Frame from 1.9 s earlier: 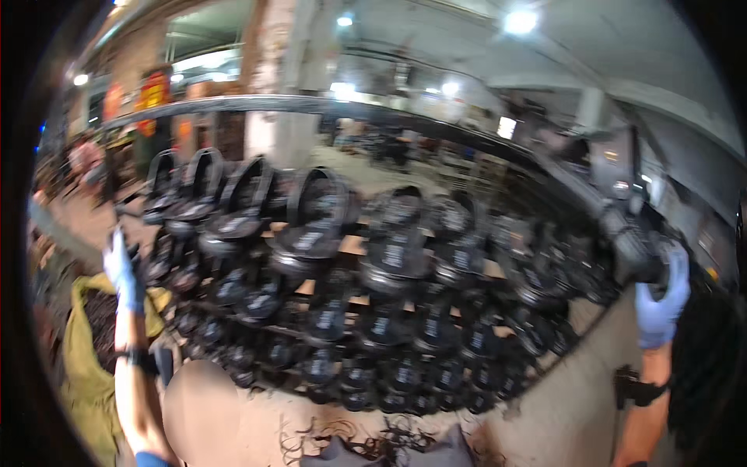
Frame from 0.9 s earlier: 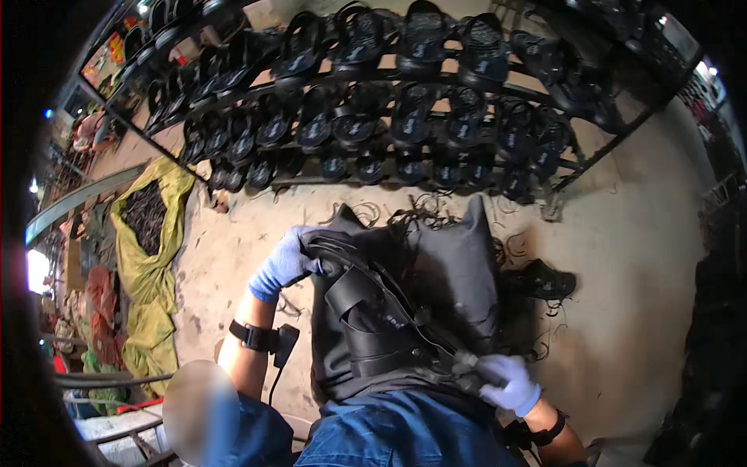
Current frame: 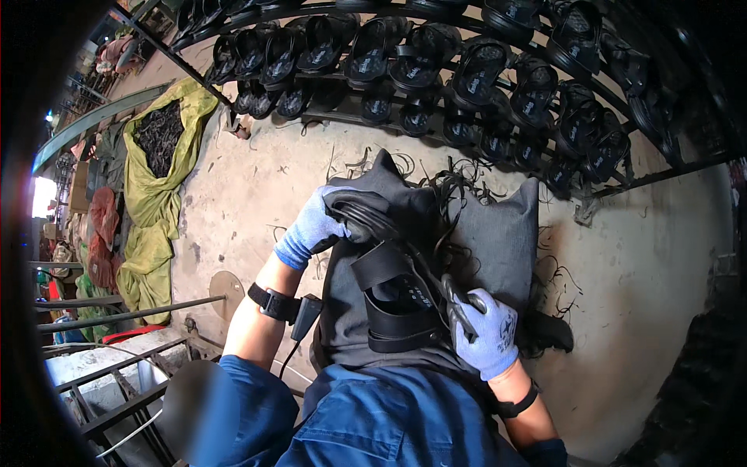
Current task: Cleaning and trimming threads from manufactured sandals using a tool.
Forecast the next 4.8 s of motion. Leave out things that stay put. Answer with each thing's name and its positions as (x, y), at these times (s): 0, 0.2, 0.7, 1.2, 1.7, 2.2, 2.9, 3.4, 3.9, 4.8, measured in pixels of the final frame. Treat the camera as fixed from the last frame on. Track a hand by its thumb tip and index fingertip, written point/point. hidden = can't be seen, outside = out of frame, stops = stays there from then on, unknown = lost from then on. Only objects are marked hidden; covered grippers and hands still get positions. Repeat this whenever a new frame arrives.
black strapped sandal: (397, 280) (397, 278) (399, 280) (399, 282) (401, 282) (406, 284) (460, 318) (502, 337) (508, 347) (515, 374)
black-handled trimming knife: (458, 306) (469, 306) (448, 295) (457, 310) (442, 277) (478, 275) (546, 296) (588, 331) (667, 312) (556, 398)
left hand: (362, 234)/(366, 199) (365, 235)/(365, 202) (367, 243)/(366, 208) (367, 248)/(364, 209) (369, 243)/(362, 209) (398, 256)/(410, 204) (463, 291)/(504, 229) (506, 318)/(561, 217) (503, 351)/(508, 215) (497, 355)/(562, 292)
right hand: (455, 315)/(449, 293) (463, 316)/(461, 300) (446, 311)/(437, 286) (452, 321)/(445, 295) (445, 295)/(434, 270) (488, 293)/(469, 265) (555, 332)/(539, 295) (596, 358)/(589, 338) (636, 352)/(640, 310) (551, 417)/(555, 396)

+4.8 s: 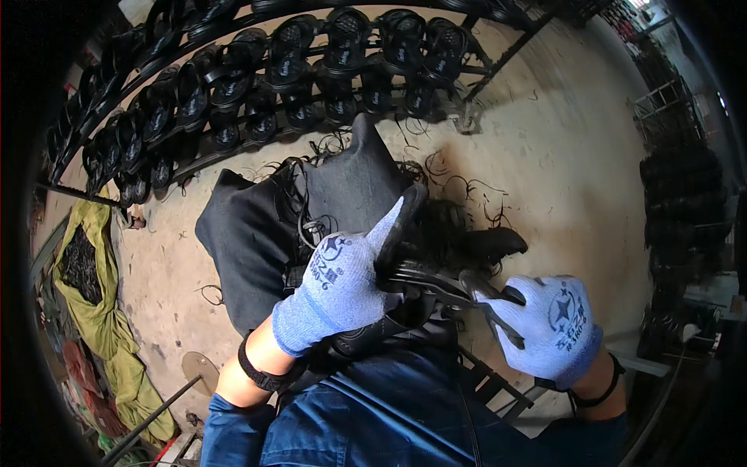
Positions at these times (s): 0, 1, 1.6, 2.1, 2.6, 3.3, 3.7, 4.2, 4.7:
black strapped sandal: (414, 301) (380, 306) (362, 304) (361, 314) (344, 303) (346, 305) (323, 305) (243, 250) (250, 244)
black-handled trimming knife: (488, 304) (454, 302) (413, 261) (390, 285) (393, 289) (399, 286) (322, 275) (310, 228) (269, 190)
left hand: (386, 291)/(410, 191) (360, 295)/(384, 219) (344, 300)/(331, 213) (345, 309)/(334, 223) (292, 310)/(290, 247) (281, 298)/(287, 255) (272, 288)/(273, 241) (214, 228)/(211, 183) (232, 228)/(219, 181)
right hand: (496, 327)/(484, 302) (473, 320)/(454, 300) (431, 280)/(413, 257) (418, 300)/(407, 291) (409, 299)/(392, 286) (407, 292)/(395, 285) (338, 283)/(322, 272) (309, 240)/(297, 224) (291, 200)/(266, 191)

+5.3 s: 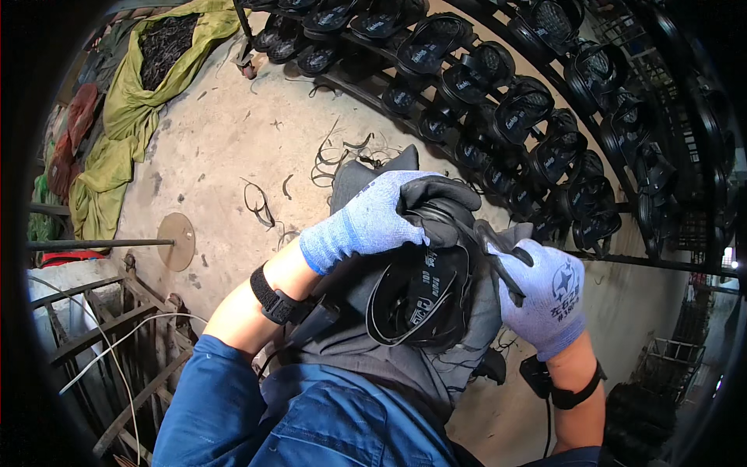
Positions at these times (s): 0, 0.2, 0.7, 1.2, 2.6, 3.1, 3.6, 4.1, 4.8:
black strapped sandal: (426, 278) (426, 277) (466, 302) (457, 369) (445, 371) (437, 384) (438, 372) (427, 371) (425, 364)
black-handled trimming knife: (498, 259) (495, 243) (545, 265) (482, 415) (494, 403) (487, 409) (478, 400) (490, 423) (462, 393)
left hand: (440, 249)/(457, 191) (444, 250)/(464, 194) (507, 264)/(541, 229) (509, 382)/(515, 367) (477, 388)/(500, 374) (465, 399)/(495, 377) (428, 373)/(463, 334) (404, 338)/(435, 298) (400, 340)/(448, 287)
right hand: (503, 277)/(495, 255) (511, 265)/(497, 239) (563, 285)/(556, 264) (477, 416)/(483, 409) (487, 416)/(491, 398) (489, 418)/(486, 403) (478, 408)/(476, 392) (486, 430)/(484, 417) (461, 398)/(458, 381)

